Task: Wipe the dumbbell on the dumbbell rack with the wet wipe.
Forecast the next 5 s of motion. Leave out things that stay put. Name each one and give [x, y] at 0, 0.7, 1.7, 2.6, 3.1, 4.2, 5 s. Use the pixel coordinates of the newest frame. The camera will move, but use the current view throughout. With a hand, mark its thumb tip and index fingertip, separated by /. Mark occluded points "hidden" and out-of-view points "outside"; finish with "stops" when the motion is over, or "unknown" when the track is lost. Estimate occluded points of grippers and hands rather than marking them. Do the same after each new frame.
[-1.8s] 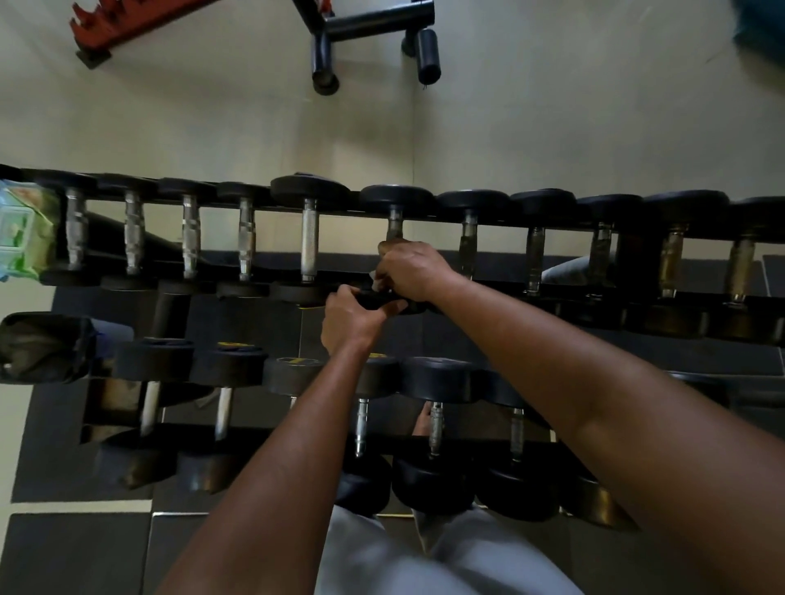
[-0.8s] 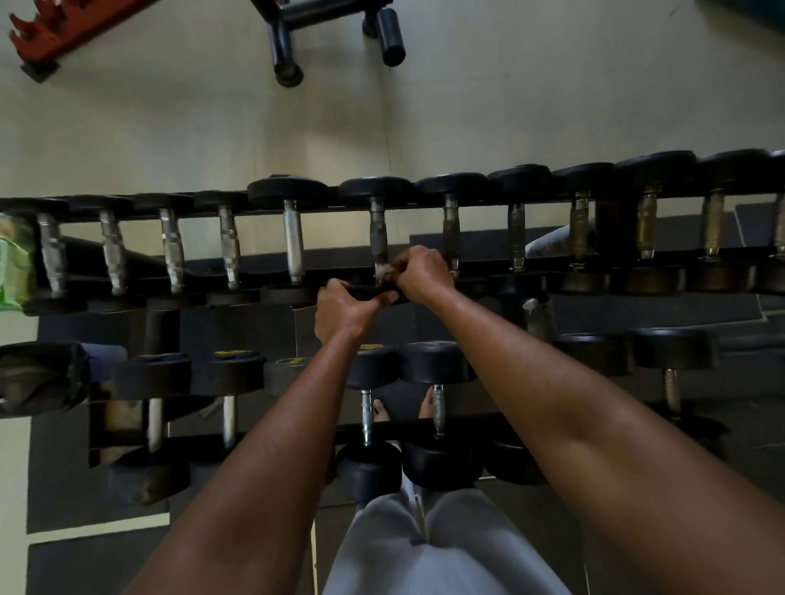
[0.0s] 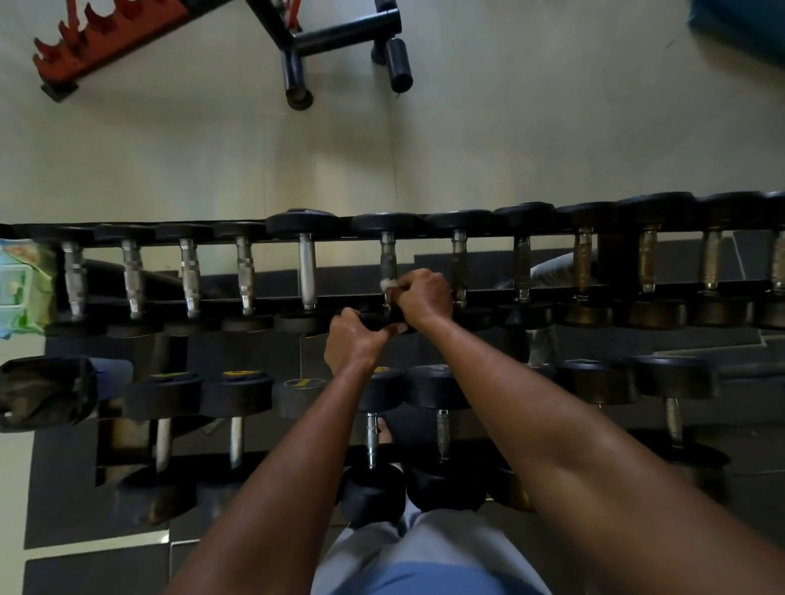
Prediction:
white wet wipe: [389, 286] [398, 245] [371, 249] [369, 305] [394, 272] [381, 245] [390, 302]
right hand: [393, 288]/[394, 290] [393, 240]/[399, 243] [383, 244]/[379, 248] [378, 301]/[376, 298] [401, 269]/[402, 262] [392, 239]/[391, 244] [395, 300]/[397, 299]

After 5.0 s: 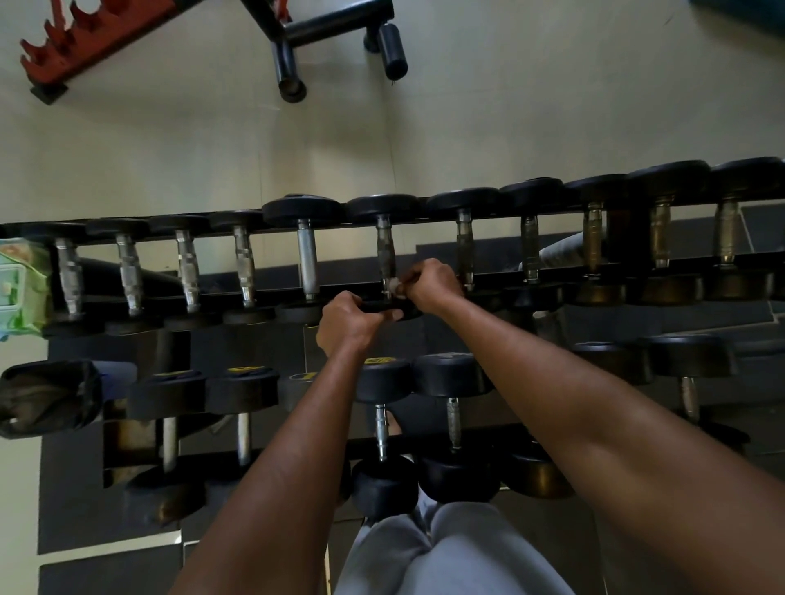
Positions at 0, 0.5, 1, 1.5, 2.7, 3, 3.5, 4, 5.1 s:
white wet wipe: [395, 287] [395, 227] [369, 229] [370, 279] [499, 283] [488, 267] [464, 282] [473, 283] [465, 267]
left hand: [400, 305]/[367, 302] [399, 307]/[367, 305] [401, 306]/[365, 305] [398, 306]/[346, 303] [501, 296]/[457, 305] [489, 301]/[459, 299] [492, 298]/[454, 298] stops
right hand: [399, 285]/[402, 283] [394, 225]/[400, 221] [384, 224]/[381, 229] [371, 272]/[374, 266] [501, 279]/[501, 266] [497, 265]/[486, 258] [465, 275]/[473, 280] [475, 282]/[477, 279] [469, 264]/[472, 262]

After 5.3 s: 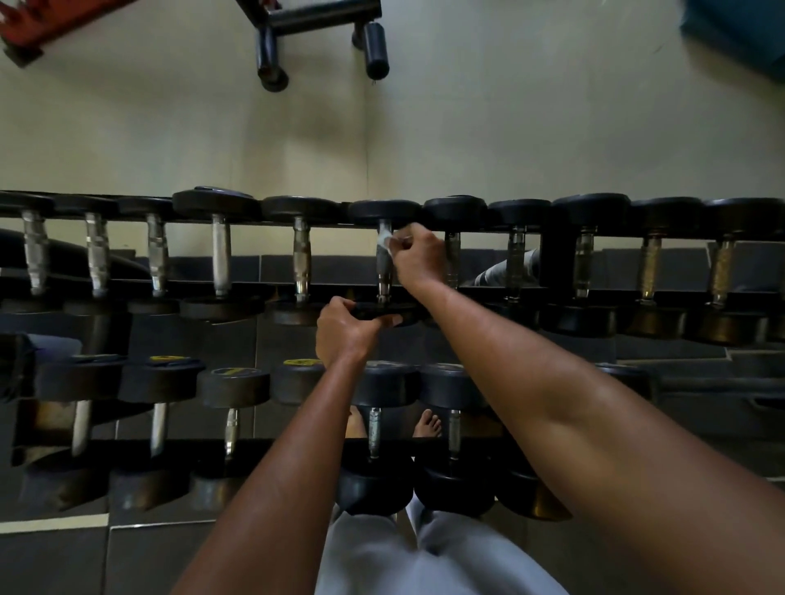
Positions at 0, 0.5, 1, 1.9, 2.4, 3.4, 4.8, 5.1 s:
white wet wipe: [386, 242] [397, 238] [397, 270] [368, 236] [365, 259] [388, 255] [379, 276] [385, 291]
right hand: [388, 240]/[393, 240] [397, 237]/[397, 238] [397, 267]/[396, 267] [379, 232]/[375, 234] [377, 253]/[372, 251] [392, 258]/[395, 249] [385, 273]/[388, 276] [387, 292]/[393, 291]

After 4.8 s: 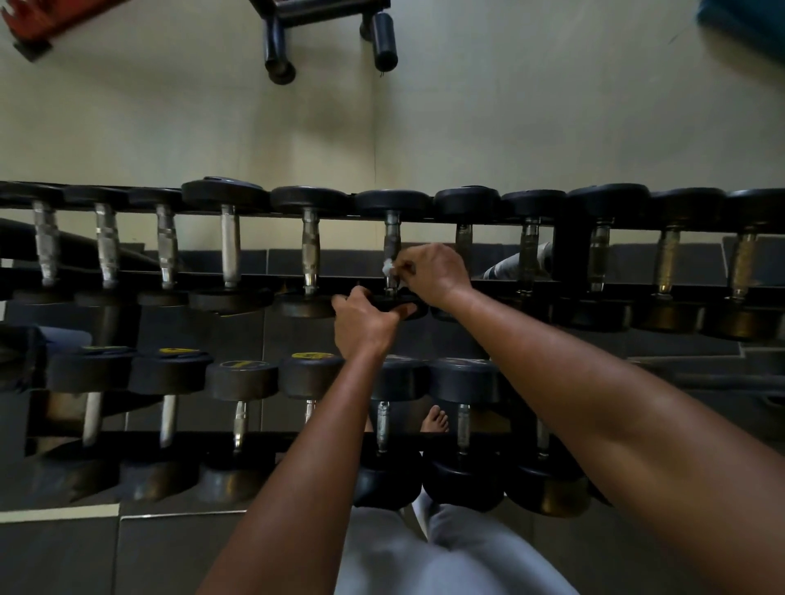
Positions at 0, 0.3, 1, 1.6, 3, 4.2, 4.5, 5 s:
white wet wipe: [389, 267] [395, 283] [398, 227] [369, 247] [508, 291] [448, 282] [468, 285] [465, 286]
left hand: [414, 303]/[374, 298] [409, 306]/[371, 300] [401, 307]/[364, 293] [397, 307]/[341, 296] [485, 312]/[442, 309] [482, 300]/[451, 305] stops
right hand: [395, 264]/[398, 268] [397, 283]/[403, 283] [397, 225]/[402, 221] [385, 233]/[378, 238] [510, 292]/[506, 284] [451, 271]/[453, 270] [482, 287]/[474, 279] [481, 286]/[473, 276]

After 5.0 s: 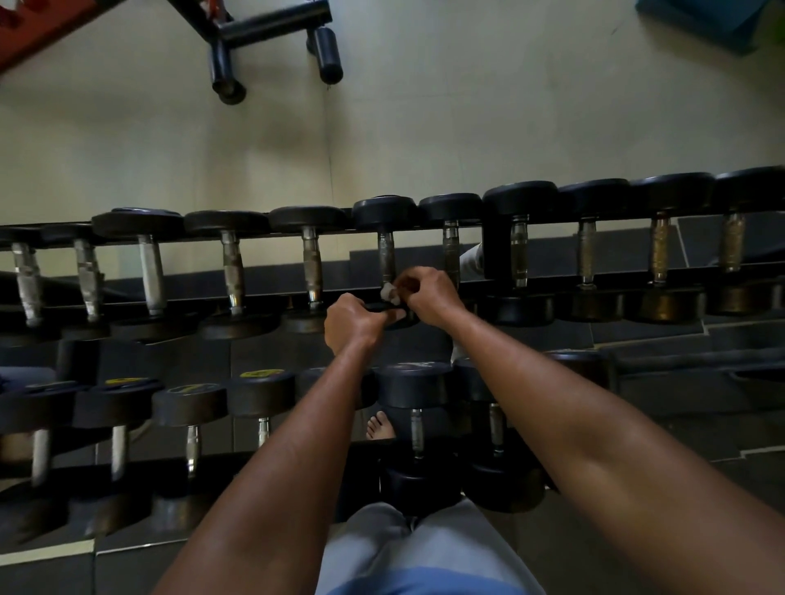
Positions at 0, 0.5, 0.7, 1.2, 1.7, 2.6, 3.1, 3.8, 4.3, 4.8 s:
white wet wipe: [390, 293] [389, 281] [387, 257] [398, 237] [398, 237] [369, 246] [366, 265] [406, 274] [393, 251] [380, 244]
left hand: [401, 307]/[374, 316] [400, 307]/[371, 311] [400, 306]/[369, 310] [400, 307]/[369, 311] [399, 309]/[370, 311] [391, 313]/[361, 309] [390, 316]/[355, 320] [419, 325]/[366, 317] [389, 322]/[383, 318] [386, 317]/[368, 325]
right hand: [405, 292]/[398, 283] [399, 283]/[394, 275] [391, 257]/[394, 252] [398, 234]/[399, 233] [391, 238]/[395, 237] [375, 238]/[375, 246] [377, 252]/[369, 256] [407, 274]/[407, 269] [394, 251]/[397, 243] [386, 239]/[386, 241]

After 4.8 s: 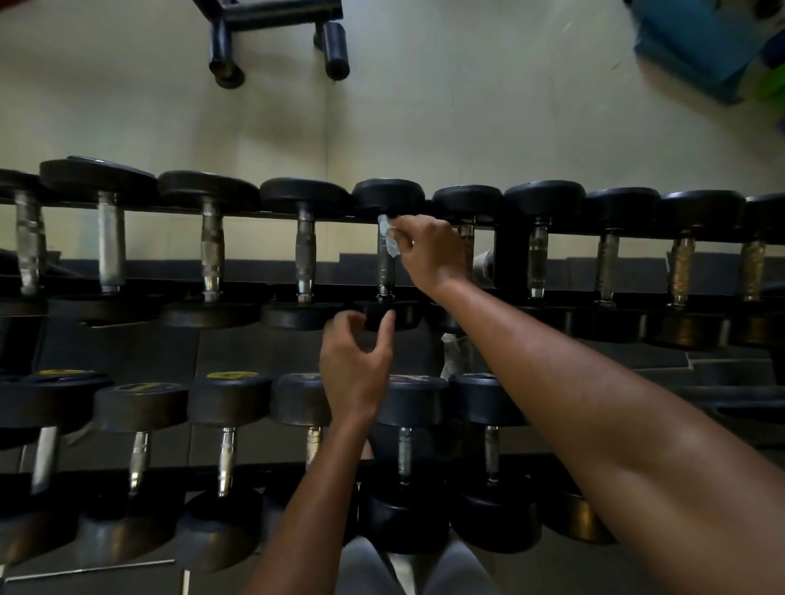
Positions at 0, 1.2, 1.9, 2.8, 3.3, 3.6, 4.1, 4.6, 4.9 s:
white wet wipe: [388, 234] [401, 245] [371, 228] [368, 292] [492, 315] [526, 322] [502, 289] [462, 290] [452, 289]
left hand: [391, 316]/[368, 325] [403, 310]/[370, 303] [403, 309]/[361, 312] [391, 320]/[353, 308] [459, 342]/[423, 331] [502, 351]/[459, 343] [485, 324]/[454, 317] stops
right hand: [396, 228]/[395, 232] [403, 253]/[401, 245] [395, 217]/[379, 218] [377, 290]/[373, 285] [494, 310]/[494, 306] [530, 318]/[529, 308] [507, 286]/[502, 274] [471, 289]/[460, 280] [458, 284]/[460, 288]

